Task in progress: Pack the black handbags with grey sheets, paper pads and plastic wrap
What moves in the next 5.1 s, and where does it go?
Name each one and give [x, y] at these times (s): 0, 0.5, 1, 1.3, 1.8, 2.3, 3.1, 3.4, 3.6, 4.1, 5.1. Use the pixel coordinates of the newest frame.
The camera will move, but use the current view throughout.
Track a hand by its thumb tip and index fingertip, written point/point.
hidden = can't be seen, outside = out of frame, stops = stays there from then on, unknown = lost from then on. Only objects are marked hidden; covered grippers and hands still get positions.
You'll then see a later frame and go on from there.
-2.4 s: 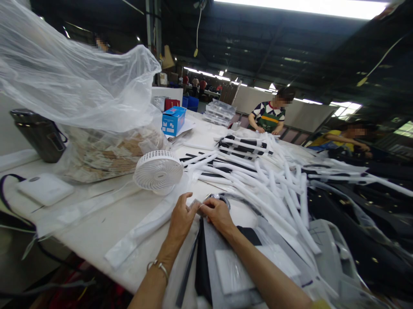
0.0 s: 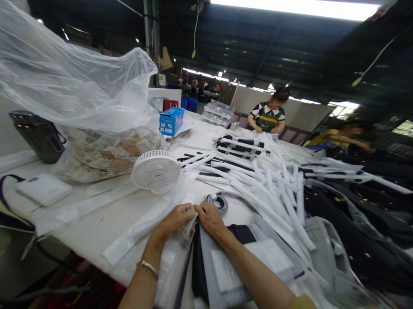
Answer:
black handbag wrapped in grey sheet with white pad: [239, 260] [235, 263] [247, 270] [247, 262] [255, 266] stops
left hand: [198, 214]/[193, 217] [189, 210]/[200, 226] [217, 228]/[220, 215] [239, 307]/[242, 249] [206, 261]/[206, 231] [174, 234]/[172, 238] [204, 193]/[205, 187] [193, 201]/[192, 197] [181, 244]/[188, 228] [195, 216]/[196, 202] [190, 208]/[190, 199]
right hand: [196, 205]/[197, 216] [217, 212]/[211, 211] [222, 254]/[217, 232] [245, 250]/[239, 229] [247, 256]/[243, 235] [247, 256]/[243, 235] [245, 256]/[242, 235] [246, 256]/[243, 235] [246, 256]/[243, 235] [247, 252]/[244, 233] [247, 251]/[244, 232]

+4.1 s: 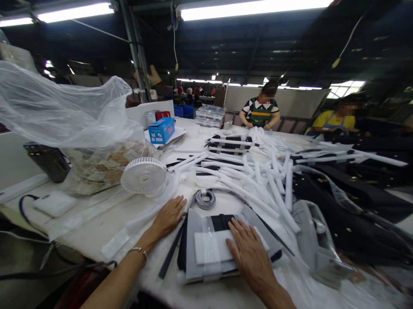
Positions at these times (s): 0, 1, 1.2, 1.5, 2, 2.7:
left hand: [185, 213]/[186, 201] [178, 206]/[180, 199] [179, 214]/[181, 204] [179, 203]/[180, 197] [178, 203]/[181, 198] [180, 195]/[183, 190]

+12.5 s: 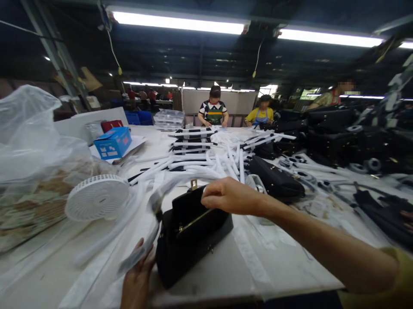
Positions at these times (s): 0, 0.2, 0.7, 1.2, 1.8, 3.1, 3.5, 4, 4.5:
left hand: [151, 250]/[151, 241] [152, 259]/[150, 240] [177, 249]/[160, 229] [165, 231]/[158, 225] [162, 241]/[153, 234] [156, 230]/[155, 230] [183, 238]/[184, 231] [186, 236]/[186, 241] [174, 264]/[193, 241]
right hand: [207, 206]/[205, 211] [234, 273]/[226, 262] [242, 232]/[237, 213] [220, 217]/[218, 202] [243, 218]/[232, 203] [199, 203]/[196, 204] [199, 216]/[194, 202] [206, 276]/[195, 248] [200, 248]/[195, 244]

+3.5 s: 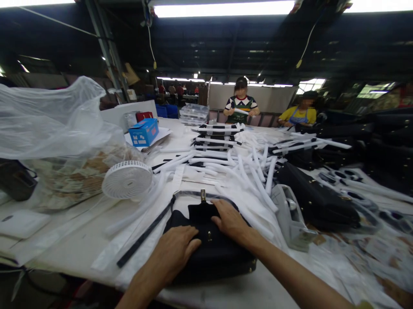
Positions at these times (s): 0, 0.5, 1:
left hand: [196, 238]/[198, 230] [200, 236]/[199, 240] [185, 259]/[205, 242]
right hand: [215, 217]/[211, 201] [217, 285]/[208, 251] [213, 252]/[208, 246]

